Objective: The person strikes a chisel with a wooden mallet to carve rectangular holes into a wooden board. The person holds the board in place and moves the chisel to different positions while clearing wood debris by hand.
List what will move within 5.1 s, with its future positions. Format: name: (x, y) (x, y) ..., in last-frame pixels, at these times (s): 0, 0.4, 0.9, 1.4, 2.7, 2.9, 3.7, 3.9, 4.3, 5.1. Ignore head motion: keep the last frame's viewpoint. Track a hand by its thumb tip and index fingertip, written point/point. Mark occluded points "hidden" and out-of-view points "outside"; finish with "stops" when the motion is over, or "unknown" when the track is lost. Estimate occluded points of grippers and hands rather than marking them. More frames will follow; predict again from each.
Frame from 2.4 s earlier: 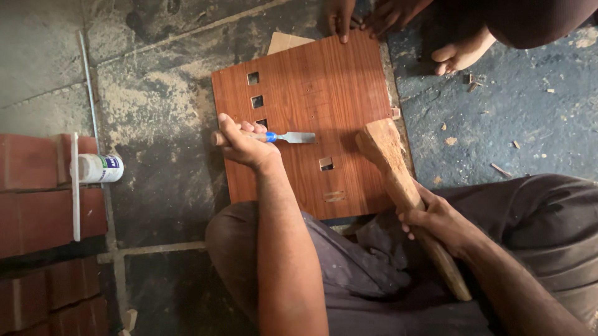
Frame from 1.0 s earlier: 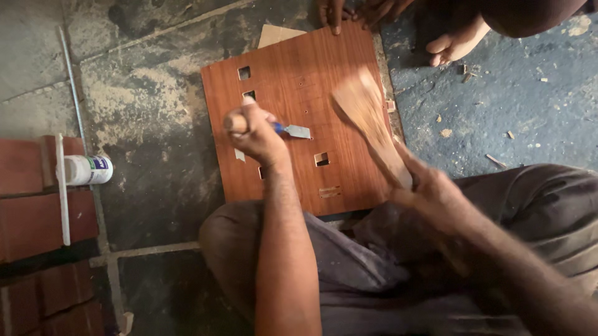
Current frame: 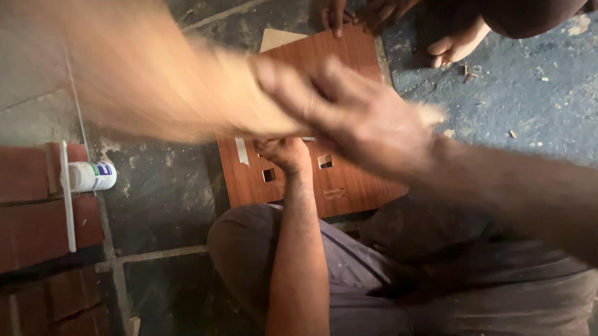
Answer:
chisel with wooden handle and blue collar: (285, 139) (281, 129) (275, 134) (280, 132) (291, 116) (293, 114) (304, 106) (310, 111) (308, 112) (313, 122)
wooden mallet: (224, 93) (386, 141) (414, 176) (402, 166) (421, 165) (419, 166) (421, 166) (429, 136) (412, 133) (364, 125)
left hand: (282, 117)/(282, 122) (275, 106)/(274, 112) (250, 107)/(264, 124) (270, 105)/(273, 115) (305, 89)/(292, 94) (311, 87)/(301, 97) (330, 91)/(318, 102) (331, 94)/(317, 103) (330, 97)/(318, 108) (331, 110)/(321, 114)
right hand: (316, 133)/(257, 82) (386, 180)/(395, 122) (409, 198)/(402, 170) (394, 199)/(400, 147) (415, 194)/(410, 167) (414, 195)/(408, 166) (417, 196)/(411, 164) (421, 185)/(424, 152) (406, 133)/(414, 86) (399, 171)/(390, 103)

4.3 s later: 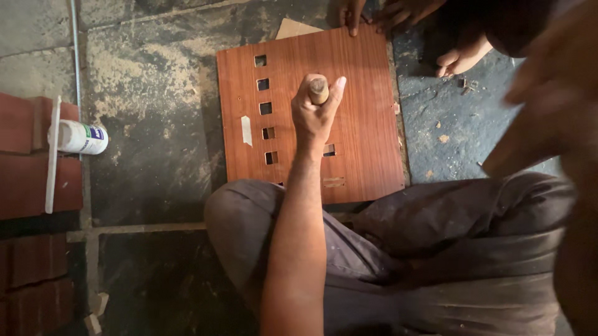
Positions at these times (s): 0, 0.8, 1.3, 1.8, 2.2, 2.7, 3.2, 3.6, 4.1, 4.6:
chisel with wooden handle and blue collar: (319, 93) (321, 106) (316, 96) (322, 101) (329, 109) (301, 93) (291, 107) (297, 108) (299, 104) (300, 100)
wooden mallet: (416, 122) (375, 104) (447, 113) (460, 100) (416, 60) (423, 153) (427, 164) (425, 167) (408, 72) (333, 103)
left hand: (342, 81)/(329, 91) (341, 95)/(330, 99) (336, 81)/(325, 94) (344, 88)/(332, 102) (348, 101)/(336, 106) (308, 79)/(299, 70) (279, 75)/(279, 91) (291, 79)/(294, 95) (303, 75)/(302, 90) (321, 89)/(303, 80)
right hand: (418, 108)/(432, 61) (403, 152)/(403, 84) (439, 176)/(477, 114) (435, 170)/(475, 101) (393, 129)/(410, 79) (416, 188)/(421, 152) (420, 189)/(416, 169) (419, 191)/(414, 172) (404, 140)/(435, 63) (376, 133)/(346, 86)

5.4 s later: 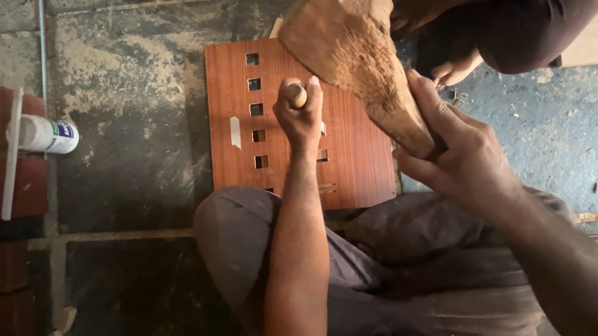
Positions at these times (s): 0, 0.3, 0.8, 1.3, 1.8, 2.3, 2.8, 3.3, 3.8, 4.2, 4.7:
chisel with wooden handle and blue collar: (300, 102) (299, 103) (301, 102) (302, 101) (302, 98) (300, 96) (299, 107) (303, 105) (326, 97) (317, 95) (307, 93)
wooden mallet: (383, 93) (377, 83) (387, 76) (391, 75) (345, 69) (382, 133) (399, 183) (401, 186) (550, 89) (391, 105) (428, 129)
left hand: (312, 81)/(307, 97) (311, 83)/(305, 100) (316, 84)/(311, 99) (317, 85)/(313, 97) (317, 87)/(308, 98) (318, 82)/(311, 93) (309, 82)/(305, 100) (318, 83)/(314, 95) (348, 88)/(333, 97) (333, 92)/(329, 98) (328, 77)/(319, 92)
right hand: (397, 160)/(422, 74) (391, 157)/(422, 64) (387, 143)/(433, 37) (383, 134)/(425, 39) (362, 121)/(377, 42) (381, 176)/(401, 122) (390, 208)/(390, 174) (390, 212)/(397, 170) (453, 123)/(466, 86) (406, 159)/(421, 91) (419, 182)/(454, 115)

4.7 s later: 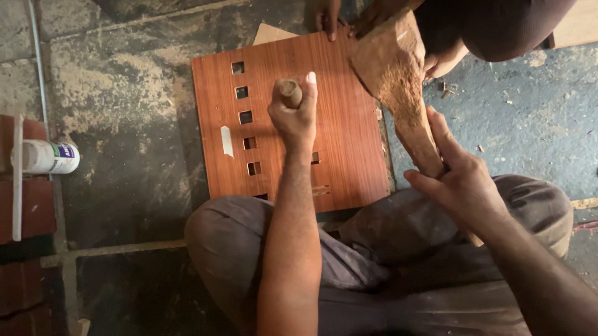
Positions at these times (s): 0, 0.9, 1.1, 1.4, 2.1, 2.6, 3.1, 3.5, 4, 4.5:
chisel with wooden handle and blue collar: (292, 95) (287, 102) (290, 99) (285, 99) (299, 89) (308, 77) (293, 85) (298, 85) (288, 94) hidden
wooden mallet: (413, 123) (393, 147) (407, 187) (410, 188) (413, 175) (403, 144) (392, 109) (416, 134) (480, 96) (336, 117)
left hand: (310, 78)/(303, 93) (299, 79)/(290, 90) (302, 75)/(294, 86) (300, 76)/(285, 82) (319, 75)/(309, 95) (327, 72)/(317, 86) (317, 70)/(308, 84) (318, 73)/(308, 90) (308, 82)/(301, 100) (322, 110)/(314, 121)
right hand: (408, 177)/(438, 108) (390, 189)/(409, 131) (394, 212)/(412, 163) (398, 217)/(416, 166) (402, 212)/(422, 158) (402, 106)/(405, 48) (398, 165)/(418, 97) (415, 187)/(441, 122) (430, 164)/(461, 118) (390, 144)/(373, 106)

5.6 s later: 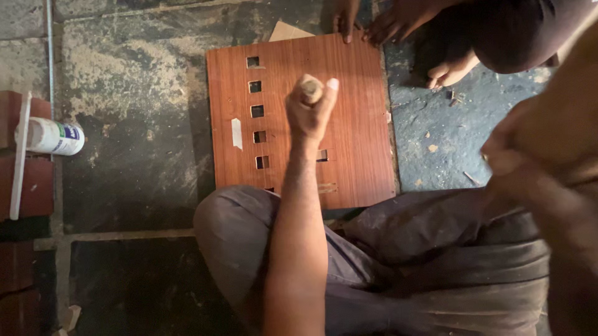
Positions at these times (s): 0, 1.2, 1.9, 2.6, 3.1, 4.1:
chisel with wooden handle and blue collar: (311, 92) (303, 87) (305, 83) (306, 79) (302, 91) (311, 88)
wooden mallet: (561, 117) (437, 125) (347, 75) (361, 89) (405, 179) (405, 178)
left hand: (335, 82)/(322, 100) (322, 73)/(314, 91) (322, 72)/(323, 80) (326, 71)/(316, 78) (319, 71)/(312, 87) (331, 76)/(320, 91)
right hand: (471, 152)/(492, 126) (419, 176)/(454, 117) (393, 106)/(373, 54) (380, 139)/(387, 75) (398, 196)/(397, 187) (393, 200)/(393, 188)

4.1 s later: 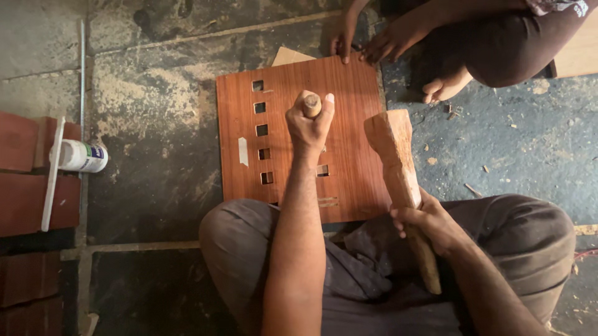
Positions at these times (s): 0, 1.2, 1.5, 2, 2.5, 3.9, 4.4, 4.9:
chisel with wooden handle and blue collar: (311, 107) (294, 132) (298, 112) (299, 122) (335, 112) (304, 83) (312, 84) (316, 121)
wooden mallet: (405, 191) (390, 157) (421, 163) (417, 165) (488, 103) (406, 195) (407, 191) (397, 162)
left hand: (329, 96)/(320, 110) (301, 106)/(299, 117) (312, 93)/(295, 102) (308, 101)/(305, 115) (355, 104)/(339, 112) (323, 65)/(316, 79) (330, 75)/(323, 85) (334, 113)/(324, 121)
right hand: (394, 213)/(394, 201) (392, 190)/(405, 131) (411, 206)/(430, 148) (401, 206)/(425, 151) (418, 124)/(454, 91) (398, 209)/(398, 200) (397, 208)/(398, 198) (413, 133)/(429, 93)

